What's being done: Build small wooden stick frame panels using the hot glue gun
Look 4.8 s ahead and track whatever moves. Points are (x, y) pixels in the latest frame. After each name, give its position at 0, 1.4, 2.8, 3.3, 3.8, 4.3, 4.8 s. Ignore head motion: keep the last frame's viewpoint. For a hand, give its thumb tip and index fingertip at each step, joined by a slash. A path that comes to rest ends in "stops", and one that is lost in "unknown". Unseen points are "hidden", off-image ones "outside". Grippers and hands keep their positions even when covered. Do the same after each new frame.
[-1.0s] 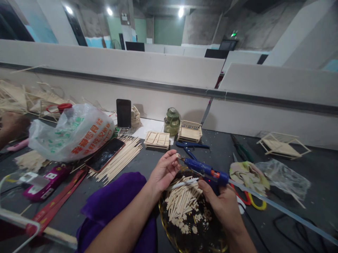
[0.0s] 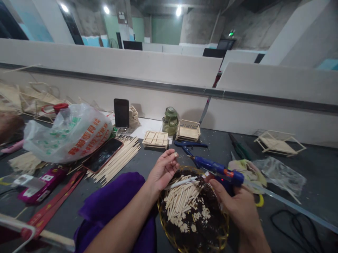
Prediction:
blue hot glue gun: (223, 173) (229, 198) stops
tiny wooden piece: (176, 155) (182, 159) stops
left hand: (176, 156)/(172, 151) (182, 160)/(179, 154) stops
right hand: (211, 179)/(211, 180) (210, 200)/(209, 206) (204, 197)/(202, 199) (202, 194)/(203, 199) (205, 192)/(206, 197) (203, 202)/(202, 207) (200, 201)/(200, 205)

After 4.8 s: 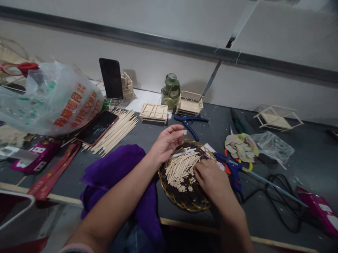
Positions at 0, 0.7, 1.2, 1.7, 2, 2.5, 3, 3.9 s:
tiny wooden piece: (185, 132) (185, 132) (185, 133) (187, 135) (190, 139) (189, 140) stops
left hand: (185, 133)/(182, 128) (185, 133)/(182, 128) (185, 133)/(181, 128) (187, 135)/(183, 130) (189, 138)/(186, 133) stops
right hand: (196, 168)/(196, 172) (205, 181)/(204, 184) (200, 180)/(200, 185) (205, 155)/(204, 157) (197, 144)/(197, 146) (195, 143)/(194, 144) stops

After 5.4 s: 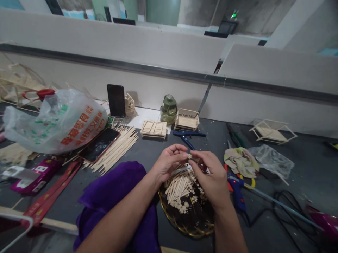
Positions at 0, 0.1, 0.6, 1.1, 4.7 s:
left hand: (189, 155)/(185, 150) (189, 155)/(185, 150) (187, 156)/(183, 150) (192, 200)/(192, 195) (176, 144)/(176, 140)
right hand: (193, 161)/(191, 153) (192, 161)/(190, 153) (205, 156)/(203, 151) (210, 157)/(206, 154) unknown

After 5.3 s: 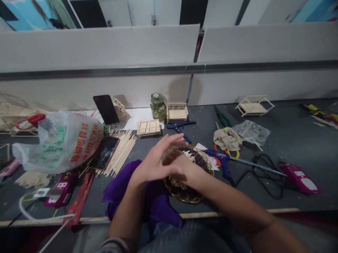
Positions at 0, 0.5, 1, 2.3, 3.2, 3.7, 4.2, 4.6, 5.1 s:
woven basket of cut sticks: (189, 176) (189, 176) (186, 173) (200, 129) (200, 128) (206, 127) (203, 127) (196, 128) (197, 128)
left hand: (187, 175)/(185, 135) (146, 136)/(146, 134) (153, 138)/(146, 133) (152, 138)/(146, 134) (154, 138)/(149, 135) (155, 138)/(150, 135) (160, 138)/(155, 134) (162, 139)/(157, 134) (151, 139)/(147, 135)
right hand: (165, 169)/(164, 170) (179, 183)/(180, 184) (202, 182)/(203, 185) (203, 146)/(207, 144) (210, 122)/(212, 121) (221, 119)/(218, 120) (213, 119)/(216, 122) (196, 113)/(195, 111) (174, 115)/(175, 115)

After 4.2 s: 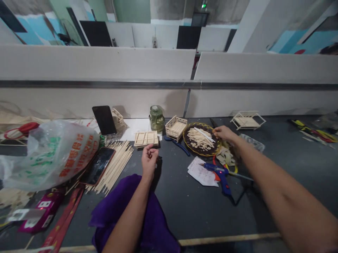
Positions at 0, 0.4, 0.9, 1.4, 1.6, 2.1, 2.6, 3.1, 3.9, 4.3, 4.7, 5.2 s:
woven basket of cut sticks: (201, 139) (194, 141) stops
rectangular stick frame: hidden hidden hidden hidden (152, 139) (152, 139) (153, 139) (168, 176) (171, 187) (172, 190) stops
rectangular stick frame: hidden hidden hidden hidden (141, 140) (141, 140) (141, 140) (141, 139) (143, 142) (168, 165) (171, 172) (171, 171)
left hand: (158, 150)/(153, 146) (161, 152)/(156, 146) (149, 152)/(145, 147) (131, 159)/(125, 158) (128, 161)/(122, 161) (134, 144)/(128, 140) (138, 146)/(138, 140) (144, 147)/(145, 141) (143, 144)/(145, 142) (163, 158)/(161, 152) (164, 169)/(167, 163) (163, 167)/(168, 161)
right hand: (211, 132)/(214, 135) (194, 126)/(194, 124) (173, 127)/(174, 127) (135, 224)/(132, 203) (156, 174)/(149, 166) (159, 146)/(157, 144) (155, 144)/(153, 145) (176, 177)/(176, 179) (179, 193)/(175, 196) (187, 181)/(183, 180) (183, 178)/(179, 176) (178, 170)/(177, 168)

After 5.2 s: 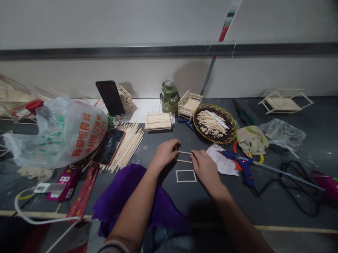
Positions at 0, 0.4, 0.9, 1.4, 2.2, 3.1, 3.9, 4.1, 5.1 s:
rectangular stick frame: (186, 176) (186, 176) (186, 176) (186, 176) (186, 176) (186, 176) (186, 176) (186, 176) (185, 155)
left hand: (176, 152)/(181, 145) (178, 153)/(186, 148) (184, 154)/(186, 146) (186, 150)/(185, 142) (186, 149)/(185, 143) (180, 148)/(180, 143) (178, 156)/(185, 149) (178, 156)/(186, 150) (174, 143)/(177, 140)
right hand: (193, 156)/(191, 154) (191, 154)/(190, 157) (193, 156)/(191, 159) (195, 155)/(194, 160) (196, 153)/(194, 157) (196, 161)/(195, 161) (195, 164)/(191, 165) (196, 166)/(192, 166) (192, 151)/(192, 153)

